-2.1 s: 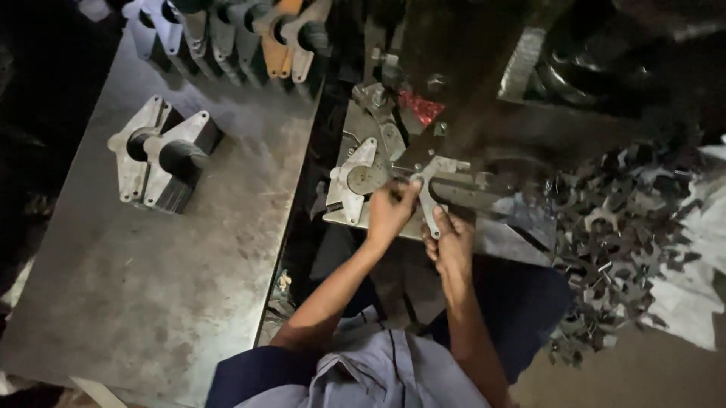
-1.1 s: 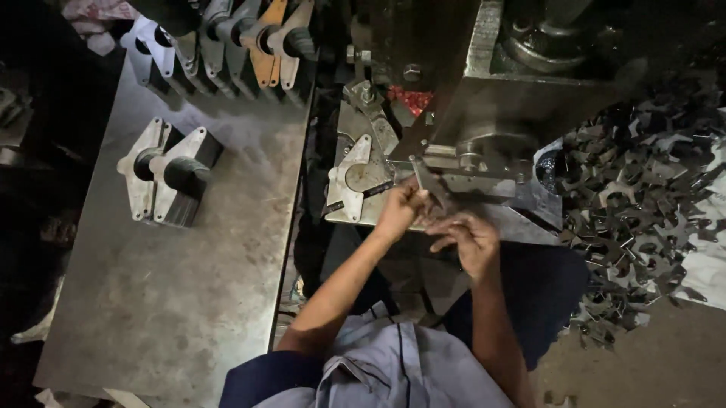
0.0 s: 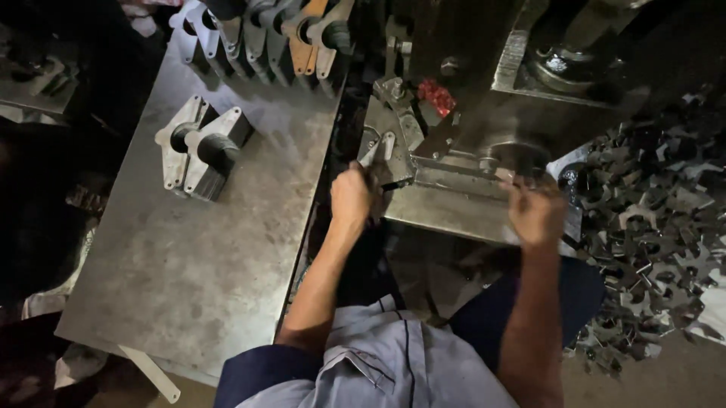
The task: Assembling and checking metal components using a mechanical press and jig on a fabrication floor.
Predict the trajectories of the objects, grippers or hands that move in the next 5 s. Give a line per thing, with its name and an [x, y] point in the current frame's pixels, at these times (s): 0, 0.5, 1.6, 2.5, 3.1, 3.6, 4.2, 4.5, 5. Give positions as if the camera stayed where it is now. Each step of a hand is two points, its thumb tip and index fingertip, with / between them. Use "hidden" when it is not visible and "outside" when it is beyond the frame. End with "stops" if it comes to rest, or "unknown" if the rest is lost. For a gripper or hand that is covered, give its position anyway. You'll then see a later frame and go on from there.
grey metal bracket plate: [370, 168] [446, 183] [462, 188] [479, 194] [634, 194] hidden hidden hidden hidden
grey metal bracket plate: hidden [363, 173] [363, 173] [377, 162] [389, 187] [445, 181] [451, 168] [455, 192] [479, 180]
left hand: [364, 175]/[355, 176] [437, 169]/[430, 186] [445, 175]/[450, 173] [372, 168]/[353, 153] [383, 188]/[375, 187] [432, 165]/[429, 186] [441, 194]/[439, 172] [443, 178]/[447, 175] [432, 204]/[439, 197]
right hand: [521, 183]/[527, 178] [464, 205]/[451, 211] [502, 197]/[487, 188] [476, 198]/[500, 182] [620, 209]/[597, 194] [456, 198]/[447, 209] [490, 193]/[464, 198] [502, 197]/[481, 184] [481, 191]/[470, 189]

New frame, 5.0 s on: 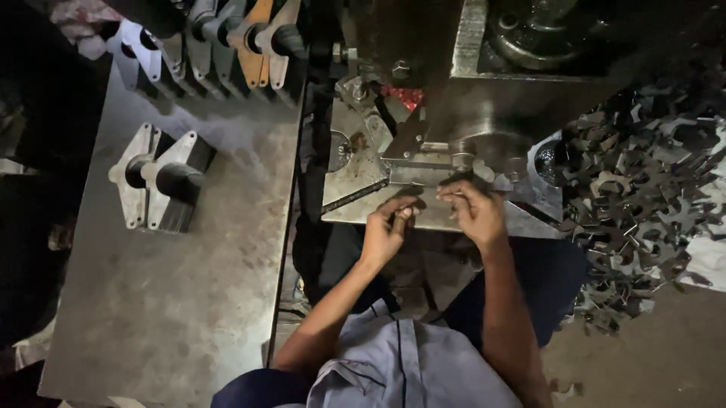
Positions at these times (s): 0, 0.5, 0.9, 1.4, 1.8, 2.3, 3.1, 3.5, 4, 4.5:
grey metal bracket plate: [451, 178] [479, 174] [507, 193] hidden hidden hidden hidden hidden hidden hidden
stack of grey metal bracket plates: [174, 181] [174, 181] [174, 181] [174, 181] [174, 181] [174, 181] [149, 218] [189, 275] [220, 253] [240, 256]
left hand: [408, 207]/[414, 198] [393, 218]/[397, 209] [366, 296]/[366, 280] [540, 282]/[512, 247] [385, 213]/[362, 157] [120, 294]/[110, 287] [141, 281]/[106, 271] [184, 267]/[155, 256] [217, 254]/[208, 253] [236, 255]/[230, 256]
right hand: [454, 188]/[444, 188] [460, 179]/[484, 168] [505, 185]/[518, 181] [548, 182]/[539, 184] [550, 217]/[543, 215] [226, 282]/[220, 237] [180, 262]/[155, 228] [229, 315]/[200, 286] [257, 265]/[263, 272] [270, 278]/[274, 278]

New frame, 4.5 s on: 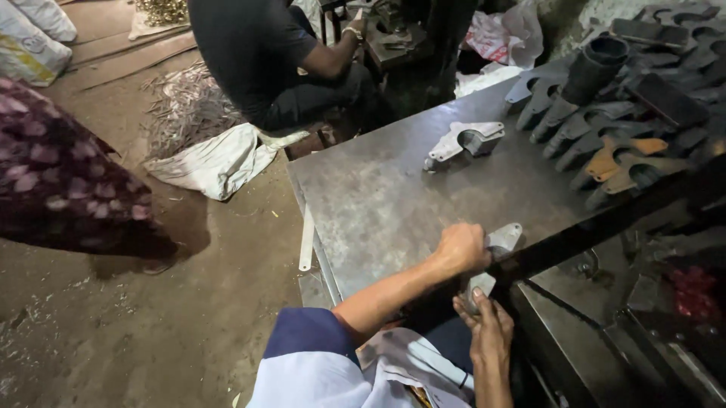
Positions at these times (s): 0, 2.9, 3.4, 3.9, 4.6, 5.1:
stack of grey metal bracket plates: [488, 261] hidden hidden [619, 315] stops
grey metal bracket plate: hidden hidden hidden [672, 375] [693, 395] [683, 403]

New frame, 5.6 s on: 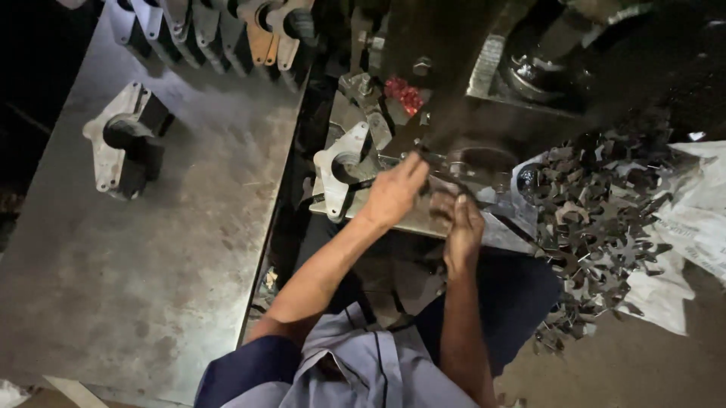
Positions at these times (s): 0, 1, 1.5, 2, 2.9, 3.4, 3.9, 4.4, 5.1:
grey metal bracket plate: [445, 181] [459, 184] [439, 185] [462, 189] hidden hidden hidden hidden hidden
grey metal bracket plate: [330, 167] [330, 167] [327, 158] [311, 201] [400, 187] [411, 168] [420, 181] [441, 177] [469, 184]
grey metal bracket plate: hidden hidden hidden hidden [317, 164] [317, 164] [317, 164] [354, 146] [366, 198]
left hand: [413, 188]/[421, 170] [433, 230]/[443, 227] [344, 171]/[326, 153] [306, 169]/[299, 173] [391, 190]/[379, 204] [397, 205]/[393, 183] [407, 185]/[412, 187] [341, 159]/[320, 145] [357, 180]/[346, 185]
right hand: [465, 199]/[446, 199] [469, 209]/[464, 195] [448, 204]/[443, 197] [454, 195]/[472, 183] [410, 208]/[404, 212] [460, 196]/[419, 204] [447, 207]/[440, 209] [448, 201]/[442, 191] [478, 195]/[483, 195]

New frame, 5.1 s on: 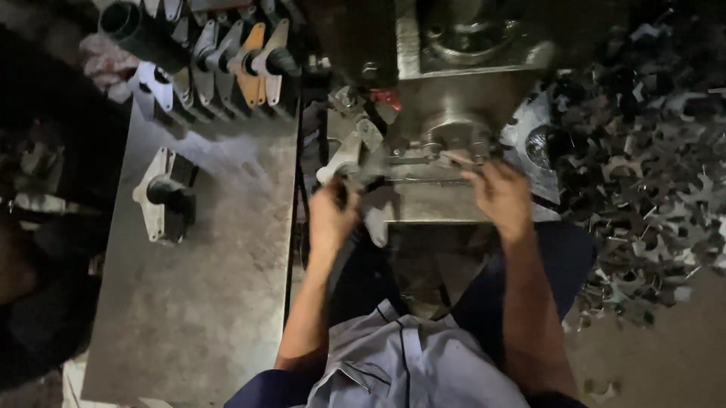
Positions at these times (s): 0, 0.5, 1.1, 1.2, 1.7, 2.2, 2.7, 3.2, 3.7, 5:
grey metal bracket plate: [369, 198] [402, 175] [401, 166] [401, 166] [407, 180] [441, 165] [485, 163] hidden hidden hidden
grey metal bracket plate: hidden [329, 182] [329, 182] [329, 182] [329, 182] [329, 182] [333, 196] [400, 193] [409, 179] [430, 177]
grey metal bracket plate: hidden hidden hidden hidden hidden hidden hidden [324, 186] [324, 186] [346, 170]
left hand: [359, 186]/[351, 193] [397, 161]/[394, 178] [397, 221]/[388, 208] [407, 207]/[394, 185] [405, 172]/[414, 170] [419, 201]/[425, 193] [326, 181]/[316, 192] [393, 184]/[389, 198] [394, 183]/[388, 196] [363, 196]/[352, 175]
right hand: [480, 171]/[486, 169] [424, 199]/[418, 206] [436, 182]/[419, 187] [471, 173]/[424, 191] [451, 197]/[440, 192] [459, 185]/[450, 175] [466, 172]/[477, 158] [490, 186]/[471, 197] [418, 195]/[415, 205] [446, 191]/[437, 184]

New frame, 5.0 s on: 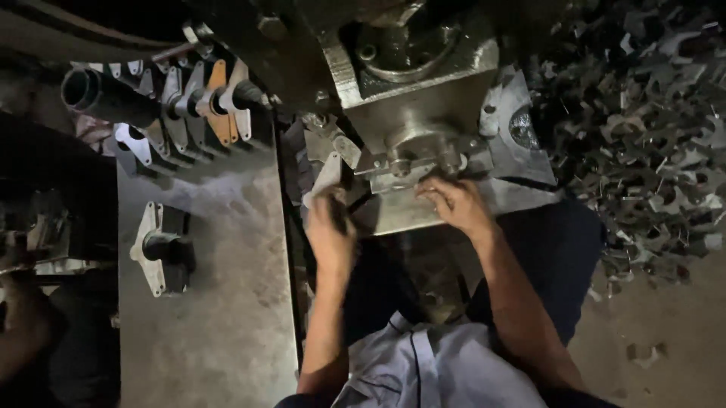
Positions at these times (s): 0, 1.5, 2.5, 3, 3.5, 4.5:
grey metal bracket plate: [324, 184] [392, 184] [391, 178] [412, 173] [426, 163] hidden
grey metal bracket plate: hidden [306, 201] [306, 201] [326, 178] [313, 203] [381, 189]
left hand: [345, 209]/[330, 190] [380, 184]/[374, 197] [389, 188]/[392, 174] [343, 204]/[325, 185] [296, 200]/[292, 207] [366, 216]/[361, 227]
right hand: [428, 190]/[418, 185] [409, 197]/[407, 202] [418, 199]/[413, 199] [435, 184]/[423, 178] [434, 173]/[439, 164] [396, 201]/[394, 206]

